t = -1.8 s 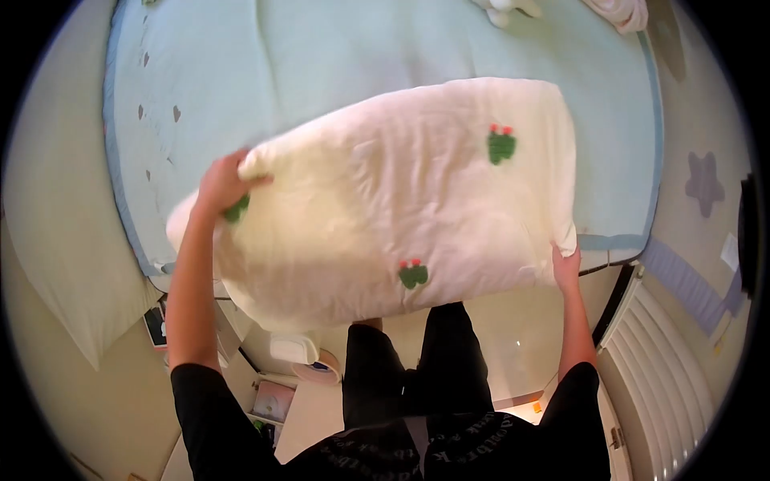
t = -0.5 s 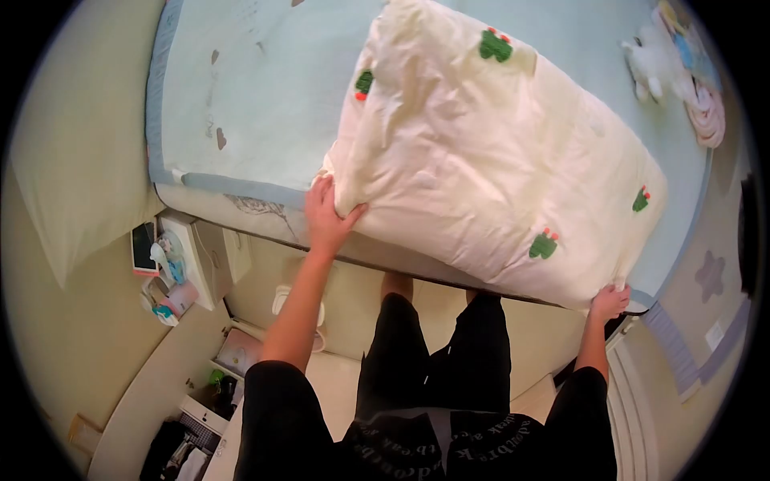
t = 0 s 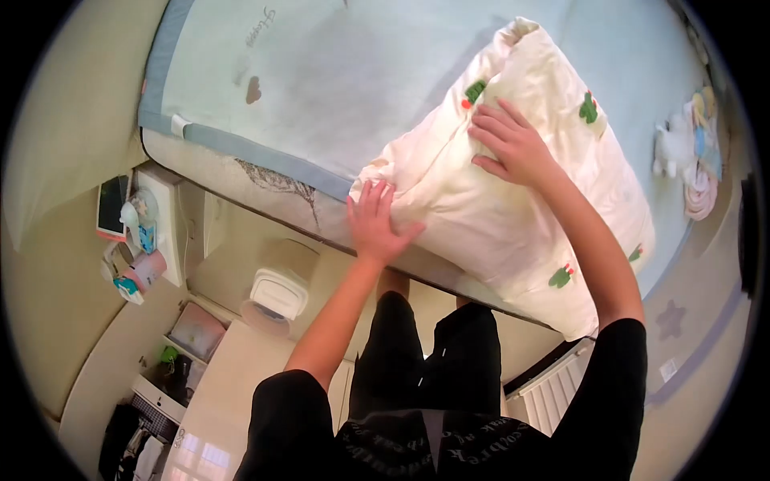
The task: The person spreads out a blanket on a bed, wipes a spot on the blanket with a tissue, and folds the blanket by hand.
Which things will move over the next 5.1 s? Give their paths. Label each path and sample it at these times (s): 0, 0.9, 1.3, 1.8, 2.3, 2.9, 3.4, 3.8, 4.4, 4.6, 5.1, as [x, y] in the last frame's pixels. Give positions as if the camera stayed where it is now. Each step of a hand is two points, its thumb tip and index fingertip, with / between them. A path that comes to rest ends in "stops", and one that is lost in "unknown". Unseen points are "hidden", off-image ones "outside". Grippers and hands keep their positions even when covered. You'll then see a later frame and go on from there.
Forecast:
cream pillow with green flower patches: [523, 192] [484, 182] [485, 184] [479, 178] [494, 184] [553, 212] [609, 269] [618, 280] [617, 277] [614, 270] [615, 267]
left hand: [415, 214]/[394, 195] [414, 227]/[382, 197] [424, 243]/[408, 230] [377, 240]/[351, 213] [411, 222]/[392, 224] [451, 231]/[448, 210] [594, 332]/[594, 311] [600, 301]/[594, 293] [610, 309]/[609, 297] stops
right hand: [480, 149]/[480, 130] [484, 69]/[474, 46] [482, 69]/[509, 78] [464, 103]/[464, 79] [438, 129]/[439, 113] [581, 305]/[594, 313] [589, 325]/[594, 317] [588, 330]/[593, 324] [578, 327]/[580, 322] [570, 328]/[572, 323] [572, 326]/[578, 318]

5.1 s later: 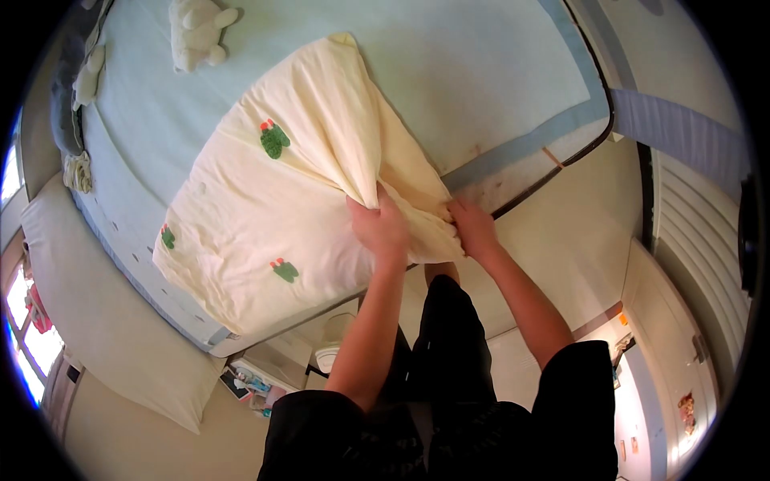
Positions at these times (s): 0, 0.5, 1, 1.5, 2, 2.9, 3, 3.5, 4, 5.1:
cream pillow with green flower patches: [291, 189] [291, 187] [292, 192] [302, 194] [285, 205] [271, 224] [272, 223] [275, 224] [252, 240] [233, 247]
left hand: [378, 184]/[363, 182] [390, 181]/[385, 184] [327, 239]/[308, 223] [279, 259]/[259, 263] [256, 289]/[241, 294] [223, 314]/[235, 314] [226, 315]/[235, 313] [230, 319]/[246, 314] [199, 293]/[204, 291] [154, 262]/[166, 263]
right hand: [455, 223]/[450, 207] [439, 204]/[440, 190] [460, 178]/[464, 169] [453, 171]/[452, 175] [460, 177]/[450, 177] [483, 184]/[484, 179] [478, 188]/[479, 183] [486, 175]/[489, 175] [419, 135]/[432, 133] [324, 44]/[351, 38]

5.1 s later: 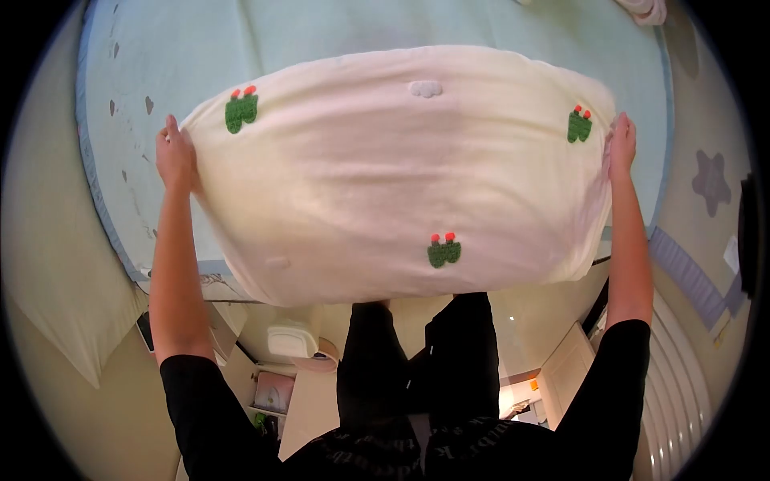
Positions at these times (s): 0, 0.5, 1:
left hand: [171, 119]/[180, 132] [171, 107]/[176, 120] [176, 99]/[172, 103]
right hand: [623, 112]/[616, 114] [610, 89]/[610, 102] [560, 83]/[561, 88]

